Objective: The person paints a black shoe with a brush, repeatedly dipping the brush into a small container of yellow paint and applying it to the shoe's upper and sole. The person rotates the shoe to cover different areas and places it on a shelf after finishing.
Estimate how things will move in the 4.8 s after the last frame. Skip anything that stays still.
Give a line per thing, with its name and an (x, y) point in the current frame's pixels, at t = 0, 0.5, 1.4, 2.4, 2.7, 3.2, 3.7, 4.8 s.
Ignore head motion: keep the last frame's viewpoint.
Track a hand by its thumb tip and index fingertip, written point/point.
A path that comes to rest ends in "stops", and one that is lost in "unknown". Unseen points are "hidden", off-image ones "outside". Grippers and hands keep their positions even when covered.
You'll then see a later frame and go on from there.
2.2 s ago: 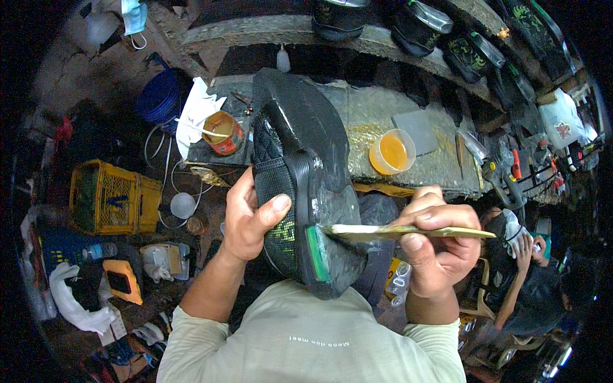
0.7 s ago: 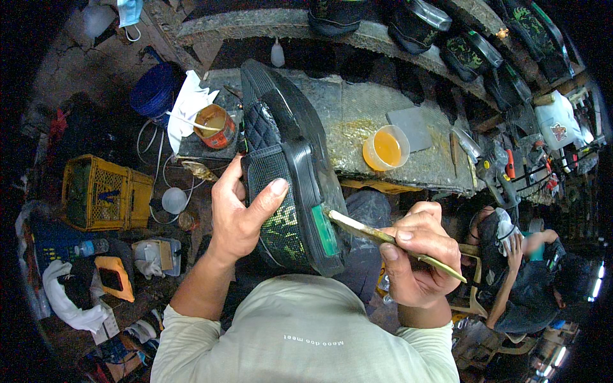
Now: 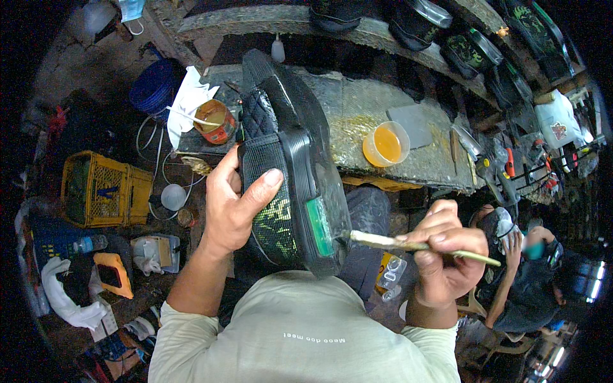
black sneaker with green accents: (290, 165) (299, 173) (296, 172) (297, 171) (299, 175) (304, 183) (313, 192) (309, 185)
wooden-handled brush: (420, 247) (413, 231) (412, 262) (415, 265) (413, 255) (409, 259) (412, 269) (376, 228)
left hand: (278, 173)/(276, 147) (290, 190)/(286, 158) (284, 181)/(282, 151) (281, 180)/(281, 151) (276, 175)/(283, 150) (275, 170)/(289, 154) (282, 170)/(300, 161) (271, 181)/(295, 161)
right hand: (407, 250)/(432, 243) (396, 235)/(419, 225) (396, 269)/(411, 261) (409, 271)/(415, 263) (406, 262)/(425, 246) (405, 263)/(425, 249) (426, 274)/(429, 264) (369, 233)/(380, 209)

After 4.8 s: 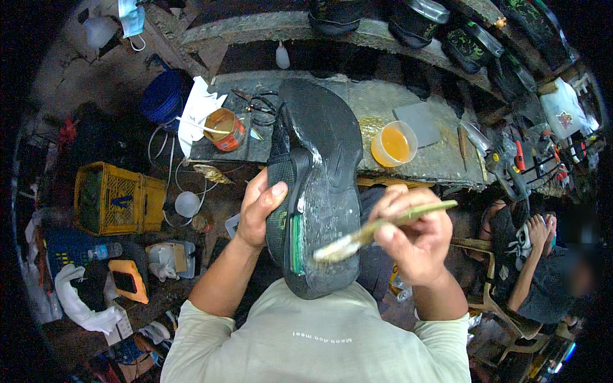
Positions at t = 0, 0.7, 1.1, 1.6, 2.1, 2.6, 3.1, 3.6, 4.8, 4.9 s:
black sneaker with green accents: (318, 188) (280, 158) (293, 176) (322, 183) (272, 169) (274, 186) (288, 187) hidden hidden hidden
wooden-handled brush: (383, 228) (430, 162) (385, 133) (409, 111) (410, 133) (432, 144) (420, 162) (431, 232) (412, 259) (412, 259)
left hand: (281, 186)/(303, 165) (250, 187)/(268, 159) (272, 216)/(296, 188) (258, 149)/(344, 173) (219, 181)/(298, 158) (233, 202)/(275, 168) (269, 223)/(267, 172) unknown
right hand: (377, 233)/(386, 209) (444, 170)/(439, 158) (402, 166)/(380, 150) (423, 110)/(418, 99) (407, 137)/(411, 131) (427, 144)/(428, 136) (428, 158)/(427, 148) (419, 241)/(443, 222) (391, 261)/(418, 259) (388, 261)/(415, 256)

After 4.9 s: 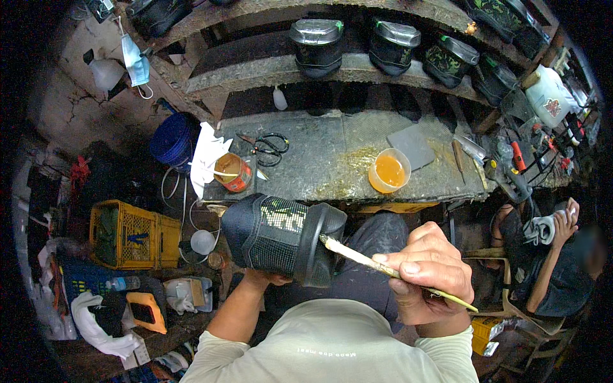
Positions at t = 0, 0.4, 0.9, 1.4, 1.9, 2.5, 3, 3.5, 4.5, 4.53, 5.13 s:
black sneaker with green accents: hidden hidden hidden hidden hidden (302, 238) (305, 237) (307, 238) (310, 225) stops
wooden-handled brush: (395, 273) (392, 275) (391, 274) (403, 260) (413, 249) (406, 242) (408, 234) (412, 229) (403, 229) (406, 225) (397, 228)
right hand: (377, 277)/(392, 269) (374, 282)/(392, 272) (372, 281)/(392, 269) (385, 270)/(400, 252) (395, 254)/(404, 244) (397, 245)/(396, 237) (394, 243)/(402, 223) (410, 234)/(409, 214) (391, 239)/(404, 223) (393, 236)/(405, 219) (383, 232)/(392, 220)

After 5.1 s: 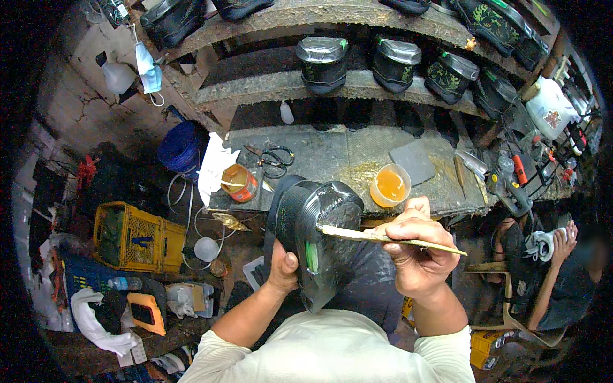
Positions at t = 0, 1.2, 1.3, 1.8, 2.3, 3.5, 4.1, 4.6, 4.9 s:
black sneaker with green accents: (313, 236) (299, 233) (294, 234) hidden hidden hidden hidden (301, 229) (291, 221)
wooden-handled brush: (391, 239) (401, 253) (404, 264) (382, 296) (383, 301) (399, 280) (381, 257) (374, 244) (395, 242)
left hand: (291, 259)/(306, 217) (276, 266)/(288, 224) (275, 272)/(284, 227) unknown
right hand: (378, 243)/(385, 231) (383, 256)/(397, 251) (390, 268)/(402, 262) (370, 303)/(366, 299) (375, 308)/(369, 301) (390, 285)/(392, 279) (371, 263)/(367, 250) (367, 248)/(357, 238) (379, 250)/(383, 220)

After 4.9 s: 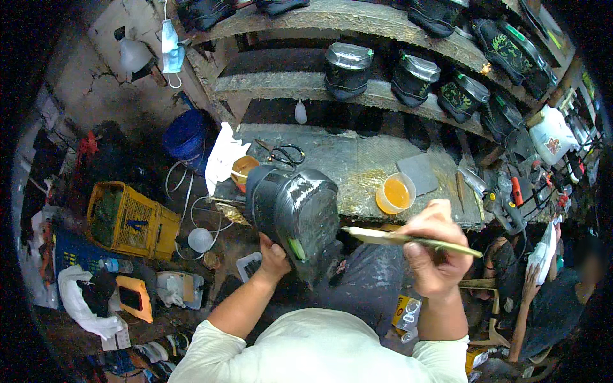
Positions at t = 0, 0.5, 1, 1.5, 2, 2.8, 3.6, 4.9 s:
black sneaker with green accents: (297, 218) (281, 223) (286, 223) (289, 221) (258, 209) (291, 235) (313, 247) (314, 238)
wooden-handled brush: (410, 240) (372, 250) (369, 251) (370, 271) (418, 188) (418, 200) (410, 222) (391, 262)
left hand: (277, 243)/(280, 215) (273, 258)/(259, 213) (285, 264)/(257, 212) (286, 262)/(255, 209) (213, 211)/(265, 194) (271, 209)/(296, 215) (292, 224)/(303, 203) (295, 234)/(289, 196)
right hand: (393, 248)/(402, 218) (368, 257)/(346, 203) (369, 258)/(334, 208) (374, 271)/(341, 225) (414, 193)/(416, 180) (422, 196)/(423, 189) (400, 225)/(407, 217) (391, 265)/(385, 259)

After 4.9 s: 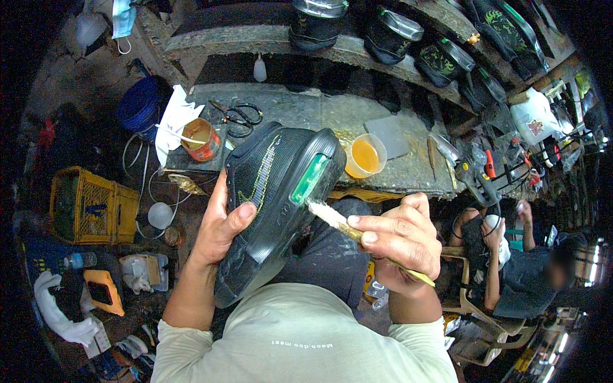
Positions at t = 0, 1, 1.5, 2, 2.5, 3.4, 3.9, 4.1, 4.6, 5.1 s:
black sneaker with green accents: (274, 209) (275, 210) (273, 208) (273, 211) (273, 213) (264, 205) (266, 206) (269, 210) (281, 217) (284, 216)
wooden-handled brush: (369, 239) (380, 230) (373, 228) (388, 204) (390, 205) (383, 151) (398, 162) (398, 172) (381, 198) (385, 203)
left hand: (251, 206)/(244, 161) (258, 208)/(247, 161) (258, 207)/(243, 157) (256, 209)/(245, 161) (261, 212)/(247, 164) (225, 190)/(260, 182) (237, 175)/(275, 181) (245, 174)/(280, 182) (260, 183)/(289, 184) (263, 195)/(270, 170)
right hand: (368, 243)/(362, 236) (372, 233)/(366, 228) (359, 227)/(363, 224) (368, 207)/(383, 195) (369, 208)/(383, 197) (385, 152)/(387, 145) (392, 162)/(392, 155) (397, 172)/(396, 161) (371, 206)/(383, 186) (369, 209)/(385, 194)

